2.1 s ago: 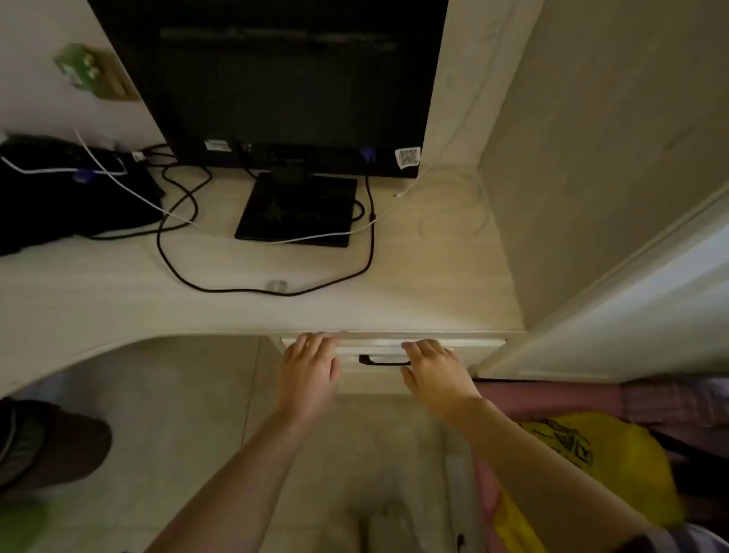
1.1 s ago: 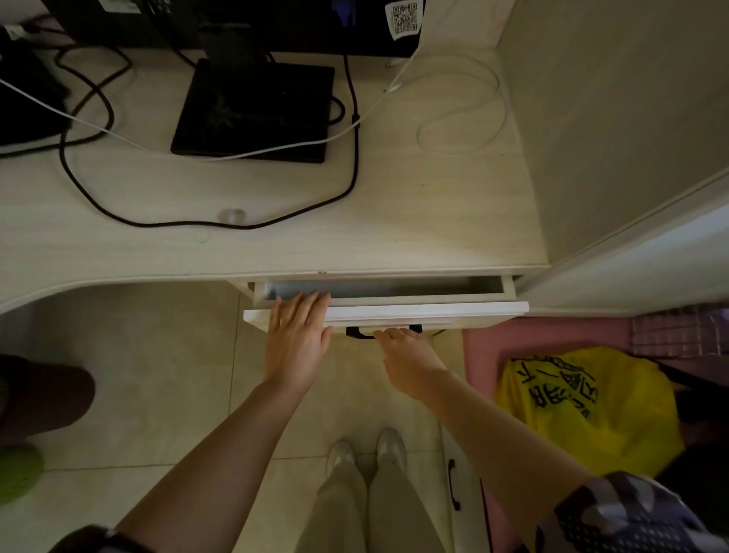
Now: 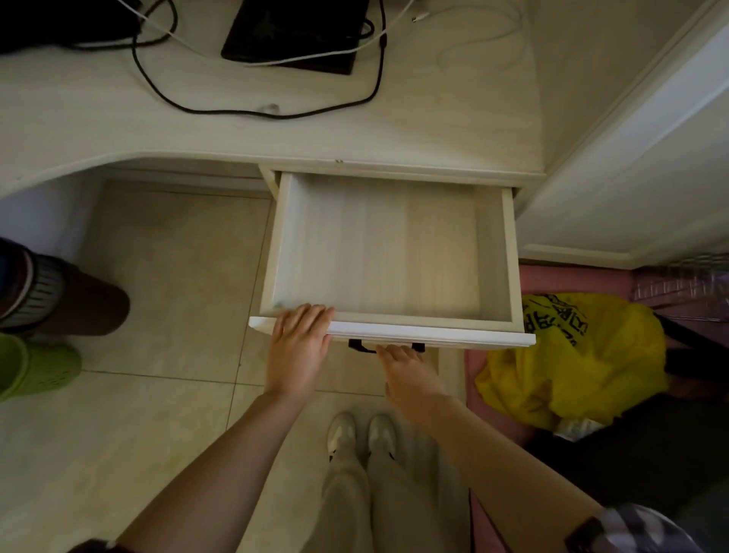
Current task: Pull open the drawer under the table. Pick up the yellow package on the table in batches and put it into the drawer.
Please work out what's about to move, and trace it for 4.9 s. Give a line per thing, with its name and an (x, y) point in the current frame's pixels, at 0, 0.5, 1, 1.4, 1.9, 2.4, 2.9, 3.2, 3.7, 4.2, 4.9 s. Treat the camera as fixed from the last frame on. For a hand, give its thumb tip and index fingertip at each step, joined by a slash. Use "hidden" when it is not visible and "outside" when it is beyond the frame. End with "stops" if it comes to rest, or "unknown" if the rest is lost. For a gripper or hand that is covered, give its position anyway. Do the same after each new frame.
left hand: (325, 338)/(327, 311) (322, 363)/(326, 336) (303, 373)/(303, 334) (132, 398)/(133, 365) outside outside outside outside outside outside outside
right hand: (390, 375)/(377, 339) (386, 400)/(376, 360) (370, 368)/(363, 353) (208, 360)/(211, 339) outside outside outside outside outside outside outside

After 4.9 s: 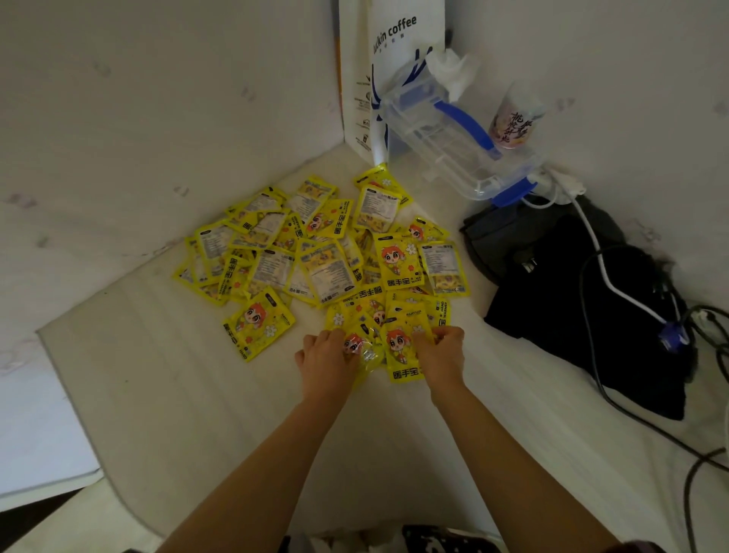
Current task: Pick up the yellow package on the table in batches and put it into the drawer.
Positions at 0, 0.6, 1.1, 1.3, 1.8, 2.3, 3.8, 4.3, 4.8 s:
bunch of yellow snack packets: (357, 348) (274, 339) (259, 327) (262, 331) (282, 369) (308, 412) outside outside outside
bunch of yellow snack packets: (407, 345) (425, 336) (420, 328) (420, 331) (424, 351) (436, 407) outside outside outside
left hand: (354, 349)/(341, 344) (279, 348)/(263, 327) (257, 330)/(241, 324) (261, 334)/(241, 328) (282, 367)/(270, 368) (307, 411)/(300, 407) outside outside outside
right hand: (415, 330)/(433, 331) (421, 325)/(427, 327) (412, 320)/(412, 309) (417, 321)/(419, 308) (418, 346)/(429, 347) (435, 401)/(438, 384) outside outside outside

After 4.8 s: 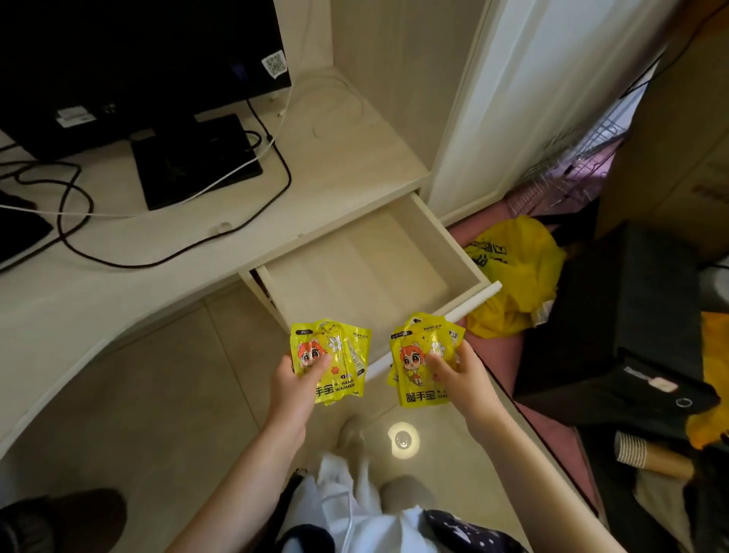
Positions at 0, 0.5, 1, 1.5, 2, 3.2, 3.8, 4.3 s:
bunch of yellow snack packets: (328, 360) (351, 317) (346, 322) (347, 334) (348, 335) (348, 335) hidden hidden
bunch of yellow snack packets: (424, 359) (426, 289) (390, 294) (384, 311) (383, 310) (383, 310) hidden hidden
left hand: (331, 354)/(320, 353) (350, 312)/(338, 318) (343, 317)/(327, 330) (342, 335)/(335, 341) (343, 337)/(334, 336) outside outside outside
right hand: (429, 351)/(428, 338) (428, 282)/(425, 274) (391, 290)/(384, 285) (386, 301)/(390, 307) (406, 290)/(403, 278) (185, 493)/(177, 475) outside outside

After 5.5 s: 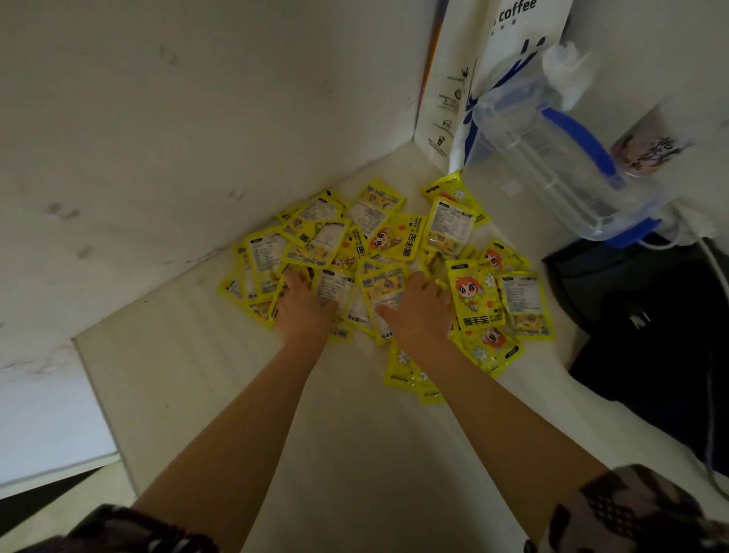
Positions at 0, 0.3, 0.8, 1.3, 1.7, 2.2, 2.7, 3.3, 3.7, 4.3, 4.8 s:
bunch of yellow snack packets: (330, 296) (321, 306) (316, 328) (322, 339) (318, 353) (334, 338) (364, 300) (372, 302) (362, 309) (368, 411) (353, 520)
bunch of yellow snack packets: (385, 294) (396, 290) (447, 349) (433, 359) (434, 362) (460, 349) (483, 296) (472, 296) (486, 304) (501, 409) outside
left hand: (335, 301)/(303, 283) (314, 307)/(303, 299) (300, 327)/(297, 307) (308, 343)/(312, 318) (311, 353)/(300, 333) (331, 336)/(317, 334) (361, 294)/(341, 280) (371, 298)/(361, 292) (360, 303)/(350, 299) (361, 403)/(355, 406) (343, 511)/(343, 507)
right hand: (377, 304)/(418, 280) (389, 296)/(409, 285) (434, 350)/(452, 348) (424, 366)/(456, 350) (427, 373)/(458, 355) (448, 354)/(471, 343) (477, 299)/(498, 289) (462, 299)/(486, 288) (481, 298)/(504, 284) (497, 401)/(515, 391) outside

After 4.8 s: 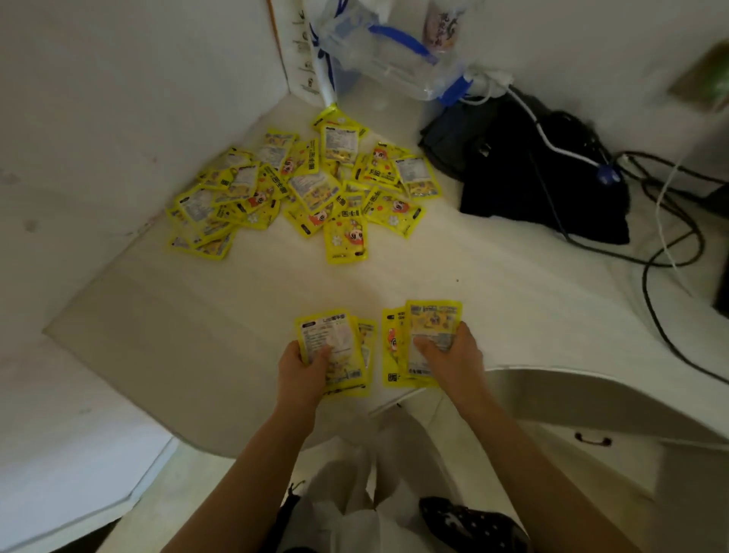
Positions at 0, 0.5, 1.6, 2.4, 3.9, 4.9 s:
bunch of yellow snack packets: (335, 351) (412, 438) outside outside outside outside
bunch of yellow snack packets: (424, 342) (534, 513) outside outside outside outside
left hand: (324, 346)/(324, 345) (401, 422)/(400, 414) outside outside outside outside
right hand: (418, 334)/(436, 332) (514, 479)/(533, 473) outside outside outside outside

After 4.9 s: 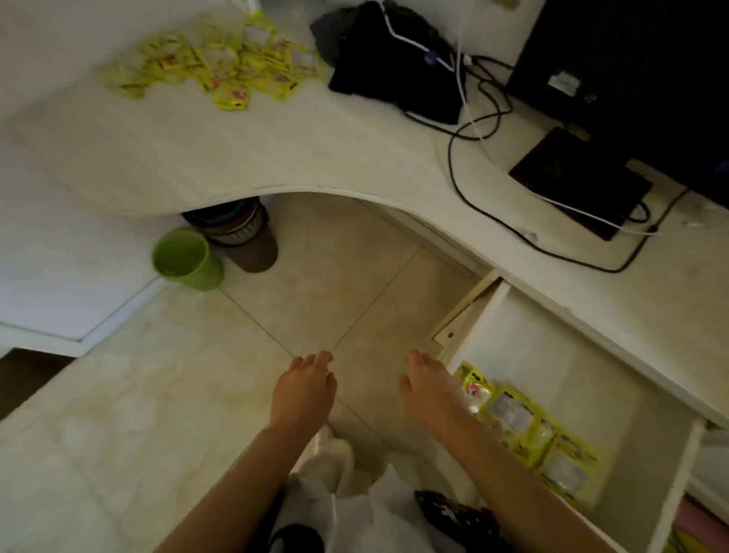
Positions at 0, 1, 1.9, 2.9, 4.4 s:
yellow snack packet: (232, 95) (232, 95) (232, 95) (220, 95) (203, 57)
yellow snack packet: (275, 83) (275, 83) (270, 80) (270, 94) (295, 71)
left hand: (329, 365)/(333, 348) (223, 186)/(225, 185) (212, 84)/(209, 82) (224, 96)/(216, 96) (208, 59)/(200, 55)
right hand: (404, 371)/(407, 357) (287, 169)/(291, 168) (266, 70)/(276, 66) (256, 76)/(271, 76) (280, 57)/(293, 47)

